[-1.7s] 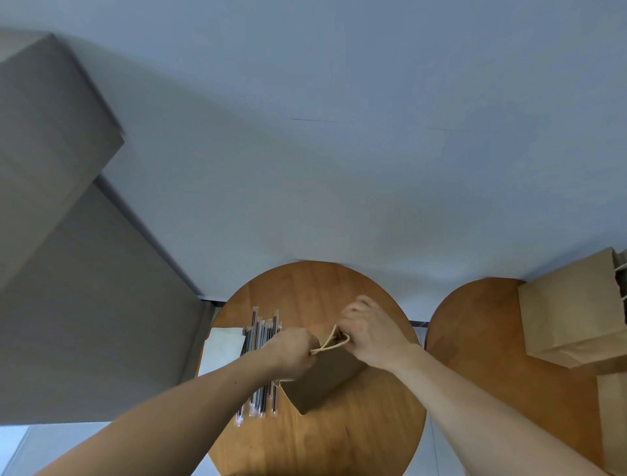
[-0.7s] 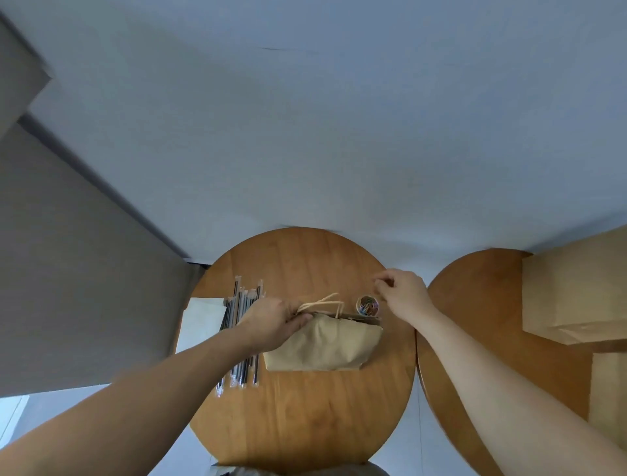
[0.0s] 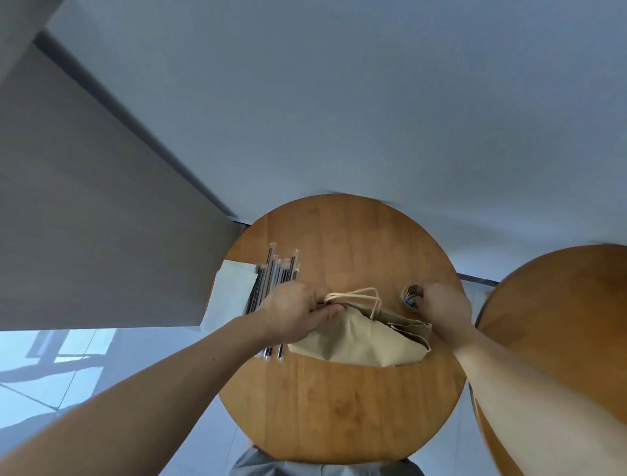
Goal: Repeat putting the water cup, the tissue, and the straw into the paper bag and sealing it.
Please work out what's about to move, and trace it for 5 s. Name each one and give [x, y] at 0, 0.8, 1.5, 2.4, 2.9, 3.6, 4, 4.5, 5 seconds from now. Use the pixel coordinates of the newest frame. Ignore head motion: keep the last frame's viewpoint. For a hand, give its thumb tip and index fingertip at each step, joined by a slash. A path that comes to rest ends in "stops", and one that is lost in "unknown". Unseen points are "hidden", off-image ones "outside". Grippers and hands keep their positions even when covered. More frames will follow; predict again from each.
brown paper bag: [361, 337] [360, 343] [324, 365] [317, 365] [331, 364] [335, 358] stops
red paper clip: hidden hidden [355, 330] [336, 330] [343, 319] [347, 314] hidden hidden hidden
left hand: [337, 304]/[330, 312] [338, 303]/[324, 321] [329, 310]/[319, 320] [328, 311]/[311, 325] [335, 315]/[335, 317] [338, 306]/[334, 308] [337, 307]/[335, 314] [334, 312]/[335, 318] [339, 316]/[342, 320]
right hand: [426, 296]/[423, 302] [417, 275]/[415, 260] [353, 335]/[366, 341] [337, 334]/[353, 333] [346, 311]/[352, 315] [353, 312]/[341, 310] [350, 304]/[354, 311] [341, 317]/[345, 307] [344, 323]/[348, 314]

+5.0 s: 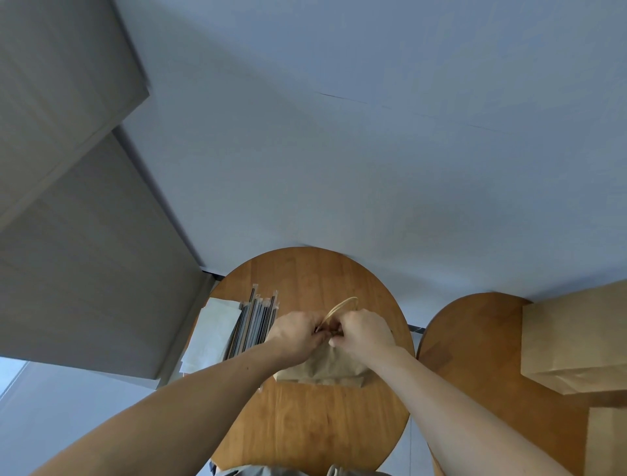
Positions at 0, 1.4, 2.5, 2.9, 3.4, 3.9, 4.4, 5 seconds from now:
brown paper bag: [323, 363] [329, 344] [100, 95] outside outside outside outside outside
red paper clip: hidden [334, 320] hidden hidden hidden outside outside outside
left hand: [326, 329]/[328, 333] [284, 334]/[288, 335] unknown
right hand: [329, 335]/[331, 329] [369, 329]/[376, 332] outside unknown

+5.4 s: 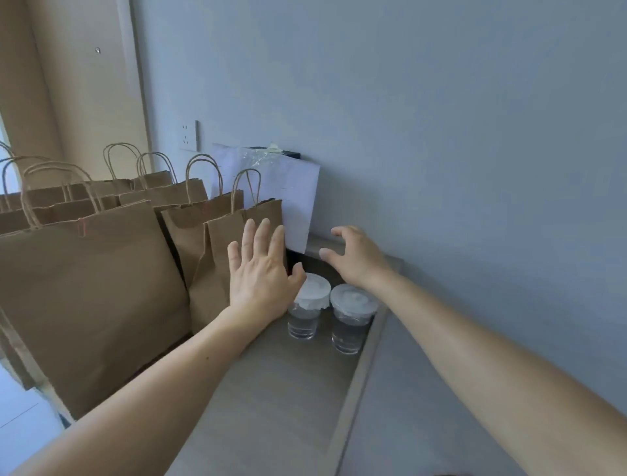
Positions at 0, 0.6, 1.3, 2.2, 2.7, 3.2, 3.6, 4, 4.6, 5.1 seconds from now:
left hand: [298, 261]/[277, 222] [558, 398]/[522, 345] outside outside outside outside outside outside outside outside
right hand: [321, 249]/[333, 230] [592, 409]/[597, 377] outside outside outside outside outside outside outside outside

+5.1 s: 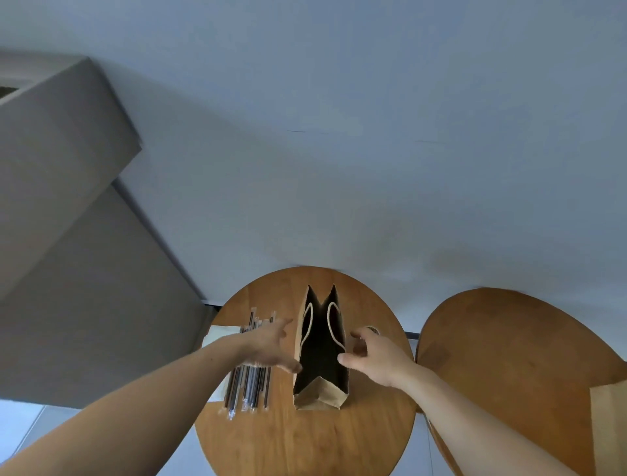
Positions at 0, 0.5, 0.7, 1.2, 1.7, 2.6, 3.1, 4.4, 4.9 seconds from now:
brown paper bag: [320, 350] [320, 350] [320, 350] [320, 350] [320, 350] [320, 350] [320, 350] [320, 350] [317, 363]
lidded clear water cup: hidden outside outside outside outside outside outside [318, 267] [308, 301]
left hand: [302, 369]/[295, 316] [269, 276]/[254, 244] [248, 248]/[231, 216] [27, 127]/outside outside outside outside [317, 356]/[296, 324] [281, 337]/[283, 354]
right hand: [337, 354]/[347, 329] [315, 278]/[325, 253] [286, 254]/[298, 227] [109, 144]/[134, 108] outside outside outside [305, 277]/[329, 239] [311, 335]/[303, 282]

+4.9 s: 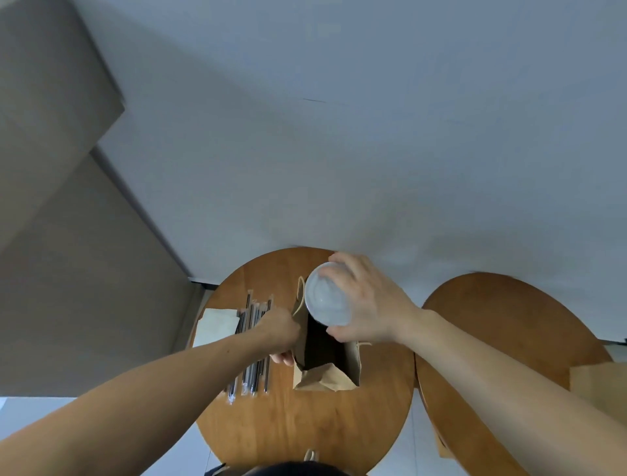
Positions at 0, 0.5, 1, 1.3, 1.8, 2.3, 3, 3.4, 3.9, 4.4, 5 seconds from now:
brown paper bag: [326, 353] [331, 329] [328, 326] [332, 328] [324, 336] stops
lidded clear water cup: [328, 294] [326, 331] [314, 342] [314, 339] [326, 342] stops
white tissue: hidden hidden hidden hidden hidden [215, 352] [215, 352] [215, 350] [221, 337] [210, 338] [216, 336]
left hand: [289, 327]/[291, 344] [295, 329]/[298, 332] [289, 336]/[288, 334] [305, 333]/[298, 318] [289, 324]/[283, 283] [213, 310]/[217, 300] [196, 326]/[194, 314] [192, 334]/[190, 323] [214, 319]/[210, 319] [201, 326]/[203, 325] [208, 321]/[208, 320]
right hand: [329, 330]/[320, 272] [322, 355]/[322, 307] [310, 360]/[319, 320] [307, 356]/[320, 316] [325, 289]/[312, 280] [244, 293]/[237, 304] [226, 334]/[234, 343] [232, 332]/[232, 341] [230, 324]/[233, 318] [238, 348]/[254, 352] [253, 340]/[254, 344]

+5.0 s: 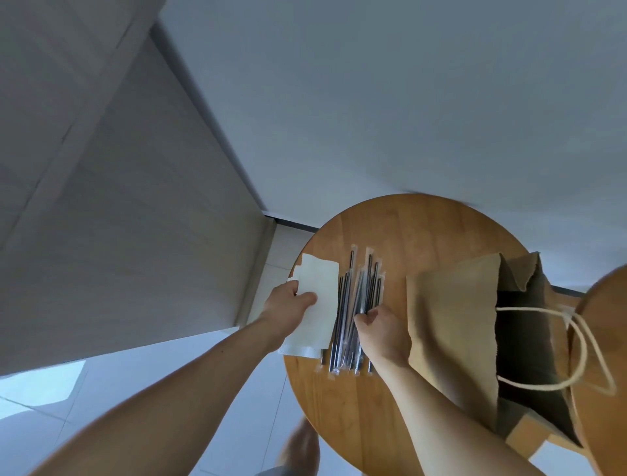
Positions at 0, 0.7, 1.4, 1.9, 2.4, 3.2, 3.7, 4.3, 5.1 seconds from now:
brown paper bag: [485, 343] [485, 343] [485, 343] [490, 351] [493, 362] [501, 350] [508, 345] [515, 364] [490, 348]
white tissue: [315, 302] [394, 265] outside outside [554, 302] [490, 352] [475, 351] [505, 370] [505, 370]
wrapped black straw: [361, 306] [403, 288] outside outside [565, 320] [486, 344] [473, 350] [505, 371] [505, 371]
left hand: [313, 291]/[311, 288] [407, 266]/[403, 252] outside [527, 366]/[472, 326] [461, 327]/[460, 330] [466, 332]/[474, 326] [468, 335]/[469, 326] [503, 336]/[512, 349] [521, 463]/[479, 364]
right hand: [362, 315]/[364, 321] [393, 296]/[396, 308] outside [613, 194]/[625, 202] [559, 300]/[551, 295] [477, 341]/[477, 335] [487, 339]/[481, 340] [554, 302]/[561, 286] [585, 376]/[529, 349]

